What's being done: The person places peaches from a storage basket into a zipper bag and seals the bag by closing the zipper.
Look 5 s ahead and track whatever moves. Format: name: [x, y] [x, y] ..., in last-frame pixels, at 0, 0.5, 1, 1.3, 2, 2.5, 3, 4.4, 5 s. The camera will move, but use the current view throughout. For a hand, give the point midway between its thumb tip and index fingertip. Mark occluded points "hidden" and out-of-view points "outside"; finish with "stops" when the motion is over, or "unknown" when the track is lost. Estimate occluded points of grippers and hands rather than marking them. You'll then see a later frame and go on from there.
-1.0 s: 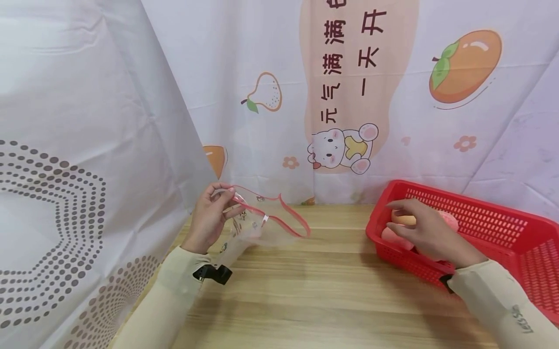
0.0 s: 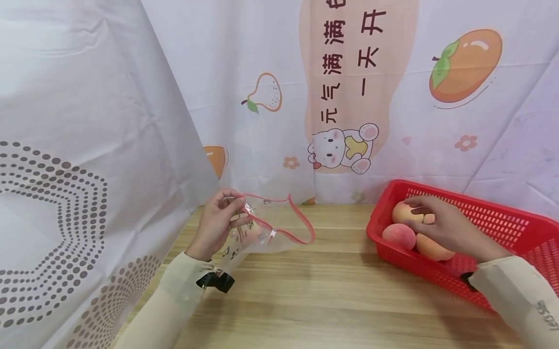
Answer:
right hand: [404, 216] [410, 211] [416, 207] [422, 207] [435, 214] [443, 219] [441, 228] [434, 240] [435, 232]

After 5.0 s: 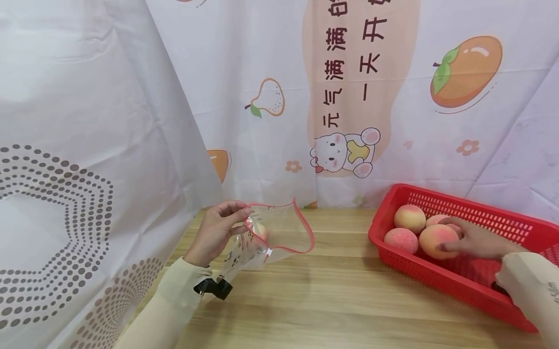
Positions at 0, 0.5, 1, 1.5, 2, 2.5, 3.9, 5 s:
smooth yellow peach with pink blush: [439, 240] [439, 231] [441, 227] [439, 221] [433, 216] [429, 214] [411, 213] [386, 215]
right hand: [438, 236] [439, 228] [442, 223] [442, 217] [435, 213] [432, 210] [415, 212] [389, 215]

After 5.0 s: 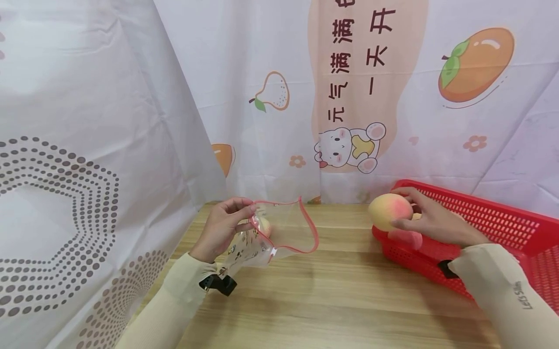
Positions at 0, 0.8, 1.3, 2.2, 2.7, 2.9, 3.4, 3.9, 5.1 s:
smooth yellow peach with pink blush: [390, 211] [367, 212] [353, 214] [329, 221] [318, 225] [314, 229] [303, 239] [258, 246] [245, 247]
left hand: [251, 207] [251, 206] [251, 206] [253, 205] [255, 206] [255, 206] [255, 202] [244, 193] [246, 199]
right hand: [394, 211] [368, 210] [354, 211] [328, 220] [315, 226] [311, 230] [308, 226] [329, 220] [358, 194]

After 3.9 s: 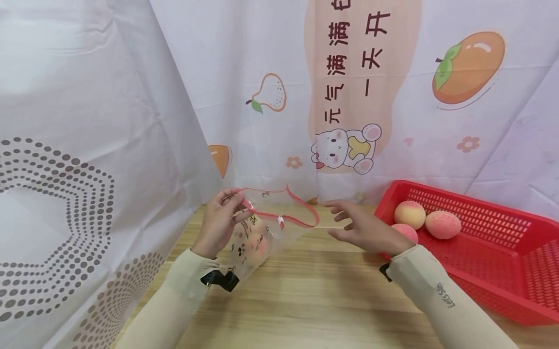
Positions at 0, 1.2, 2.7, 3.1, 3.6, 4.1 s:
smooth yellow peach with pink blush: [256, 247] [243, 248] stops
right hand: [326, 220] [355, 195] [395, 183] [405, 184] [418, 183] [434, 186]

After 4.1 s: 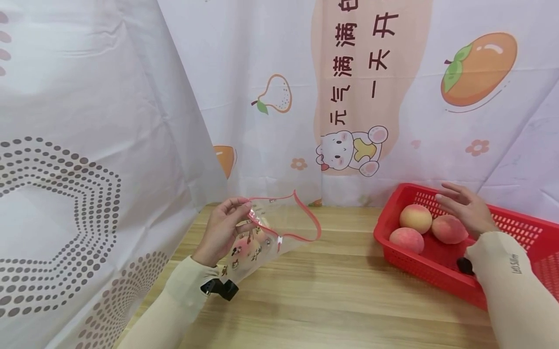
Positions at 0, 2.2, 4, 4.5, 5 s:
speckled pink peach: [450, 229] hidden hidden [454, 205] [456, 202]

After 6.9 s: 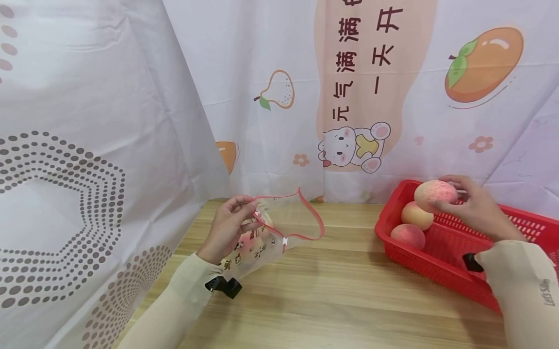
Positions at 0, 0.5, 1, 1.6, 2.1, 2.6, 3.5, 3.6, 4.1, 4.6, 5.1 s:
speckled pink peach: [436, 196] [426, 199] [421, 200] [415, 202] [403, 203] [391, 205] [366, 209] [362, 209] [349, 213] [337, 217] [327, 220]
right hand: [439, 192] [427, 195] [422, 197] [417, 198] [404, 199] [392, 201] [364, 207] [361, 207] [348, 211] [336, 217] [325, 221]

